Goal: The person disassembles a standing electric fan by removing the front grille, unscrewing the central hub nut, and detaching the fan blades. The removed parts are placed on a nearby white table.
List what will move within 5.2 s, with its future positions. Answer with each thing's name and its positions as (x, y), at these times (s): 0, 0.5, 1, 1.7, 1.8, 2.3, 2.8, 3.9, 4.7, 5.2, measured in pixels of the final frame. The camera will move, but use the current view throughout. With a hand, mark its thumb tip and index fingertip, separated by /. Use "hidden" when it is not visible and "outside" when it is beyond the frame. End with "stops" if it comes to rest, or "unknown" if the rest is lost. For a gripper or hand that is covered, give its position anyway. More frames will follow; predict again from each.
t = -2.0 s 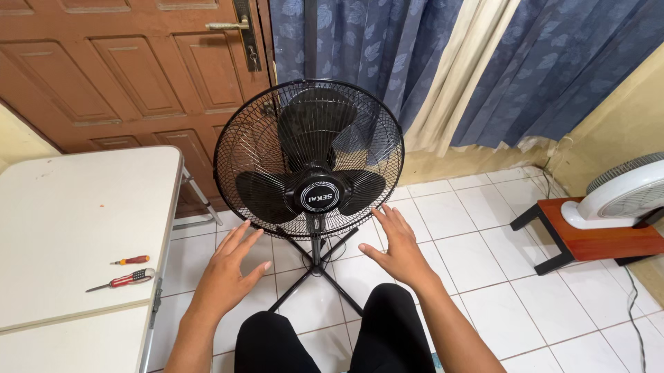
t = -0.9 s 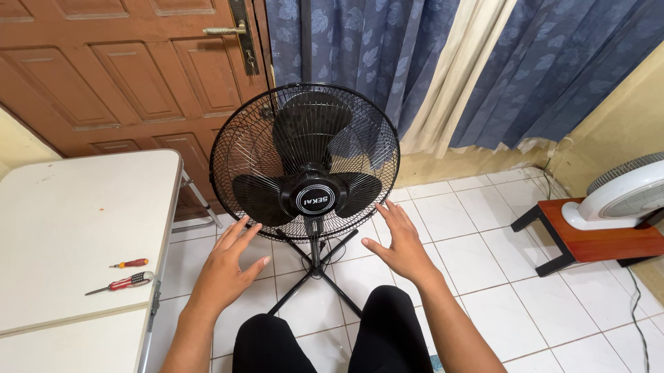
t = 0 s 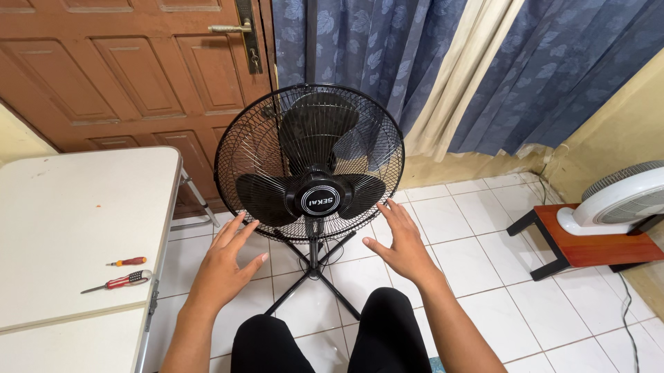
black standing fan: (314, 181) (314, 181) (314, 181) (314, 181) (314, 181) (316, 180) (315, 176) (319, 192) (328, 198) (329, 200)
left hand: (265, 258)/(259, 221) (281, 264)/(261, 213) (283, 268)/(258, 212) (278, 254)/(251, 206) (274, 243)/(246, 198) (270, 184)/(220, 142) (278, 186)/(223, 142) (278, 205)/(232, 153) (339, 209)/(326, 150) (341, 219)/(325, 163)
right hand: (364, 240)/(379, 204) (350, 250)/(363, 207) (351, 247)/(365, 204) (365, 222)/(381, 185) (369, 211)/(387, 177) (380, 149)/(401, 121) (373, 154)/(393, 130) (378, 203)/(392, 171) (384, 205)/(385, 185) (397, 191)/(393, 194)

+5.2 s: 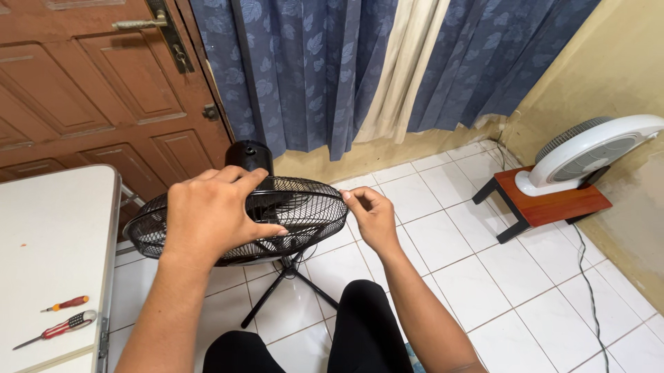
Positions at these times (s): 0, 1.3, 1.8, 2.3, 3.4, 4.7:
black standing fan: (259, 223) (254, 225) (254, 227) (253, 229) (269, 219) (271, 209)
left hand: (281, 237)/(257, 177) (275, 236)/(247, 180) (275, 238)/(247, 184) (276, 239)/(244, 184) (214, 259)/(188, 211) (190, 224)/(183, 217)
right hand: (345, 194)/(342, 197) (337, 194)/(339, 199) (344, 197)/(340, 198) (349, 199)/(340, 201) (332, 208)/(357, 155) (345, 160)/(355, 154)

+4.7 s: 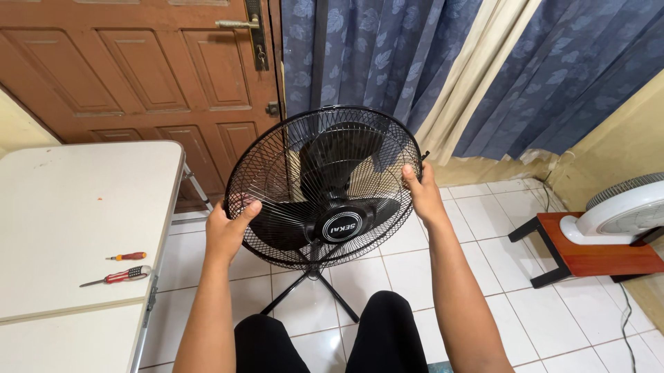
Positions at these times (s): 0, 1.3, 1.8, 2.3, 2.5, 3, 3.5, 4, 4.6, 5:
left hand: (258, 204)/(249, 197) (275, 228)/(246, 218) (270, 228)/(243, 212) (269, 225)/(242, 214) (271, 225)/(242, 214) (272, 226)/(240, 215) (266, 231)/(233, 229) (263, 238)/(226, 240) (258, 234)/(232, 231) (262, 234)/(240, 214)
right hand: (408, 167)/(414, 162) (429, 163)/(419, 158) (434, 157)/(416, 157) (437, 159)/(419, 160) (438, 159)/(418, 160) (438, 160)/(419, 160) (436, 161)/(417, 161) (438, 161)/(419, 160) (434, 162)/(416, 163) (431, 161)/(412, 162)

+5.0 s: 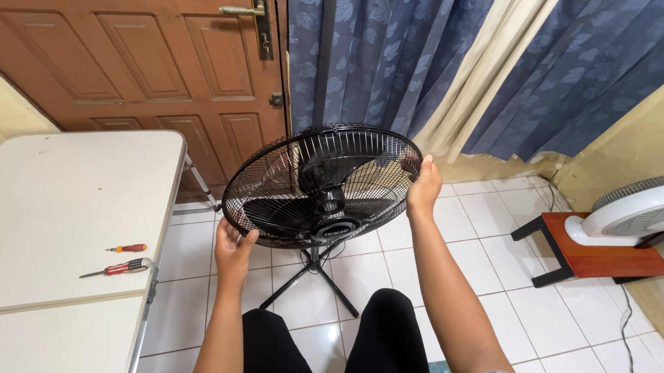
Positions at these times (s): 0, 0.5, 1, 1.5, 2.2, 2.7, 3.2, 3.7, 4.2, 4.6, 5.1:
black standing fan: (325, 199) (320, 200) (320, 200) (318, 199) (316, 201) (319, 203) (319, 203) (321, 200) (315, 195) (318, 181) (319, 181)
left hand: (257, 230)/(236, 209) (252, 209)/(215, 188) (300, 204)/(257, 144) (303, 200)/(272, 142) (260, 202)/(224, 162) (241, 213)/(225, 190) (211, 230)/(237, 213) (262, 238)/(244, 216) (244, 213)/(236, 209) (245, 202)/(251, 204) (260, 219)/(247, 207)
right hand: (431, 157)/(411, 158) (428, 169)/(408, 170) (426, 169)/(407, 168) (417, 183)/(398, 174) (417, 175)/(408, 168) (421, 170)/(412, 165) (421, 163)/(410, 159) (425, 164)/(409, 161) (394, 165)/(401, 155) (397, 134)/(400, 142) (399, 145)/(400, 138)

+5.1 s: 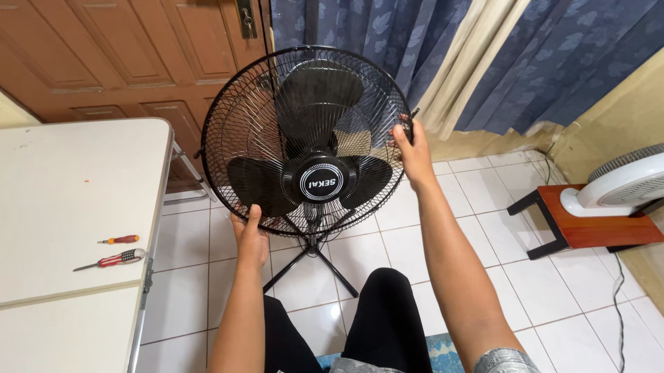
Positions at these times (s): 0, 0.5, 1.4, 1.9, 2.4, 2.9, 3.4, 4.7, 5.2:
black standing fan: (314, 166) (315, 166) (314, 167) (314, 169) (314, 167) (318, 156) (318, 152) (317, 144) (326, 152)
left hand: (255, 206)/(242, 194) (258, 210)/(246, 198) (264, 222)/(276, 222) (271, 223)/(274, 229) (269, 223)/(280, 231) (275, 215)/(285, 227) (276, 209)/(284, 225) (282, 202)/(284, 228) (274, 216)/(297, 234)
right hand: (396, 127)/(397, 120) (375, 198)/(380, 179) (373, 204)/(377, 185) (373, 202)/(376, 185) (374, 199)/(377, 183) (378, 183)/(376, 174) (378, 176)/(374, 172) (338, 198)/(335, 197) (350, 204)/(344, 200)

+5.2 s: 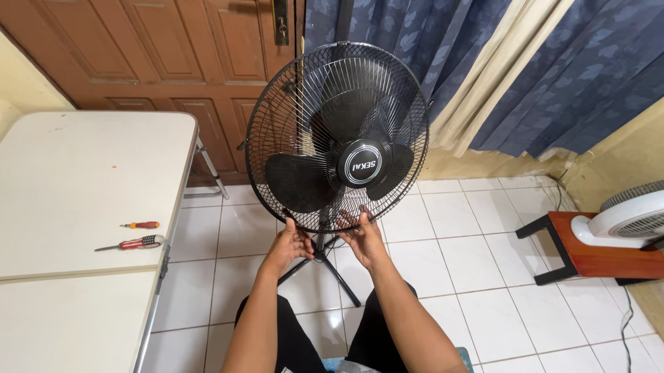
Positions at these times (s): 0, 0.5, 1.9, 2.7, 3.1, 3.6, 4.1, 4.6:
black standing fan: (342, 157) (341, 157) (317, 156) (314, 158) (318, 162) (314, 160) stops
left hand: (287, 218)/(309, 238) (284, 219)/(304, 241) (276, 205)/(265, 196) (274, 211)/(263, 201) (274, 214)/(268, 202) stops
right hand: (364, 211)/(357, 207) (363, 212)/(353, 213) (370, 215)/(364, 207) (387, 206)/(377, 205) (398, 199)/(379, 196) (400, 190)/(375, 195) (400, 187)/(374, 194) (388, 199)/(374, 202)

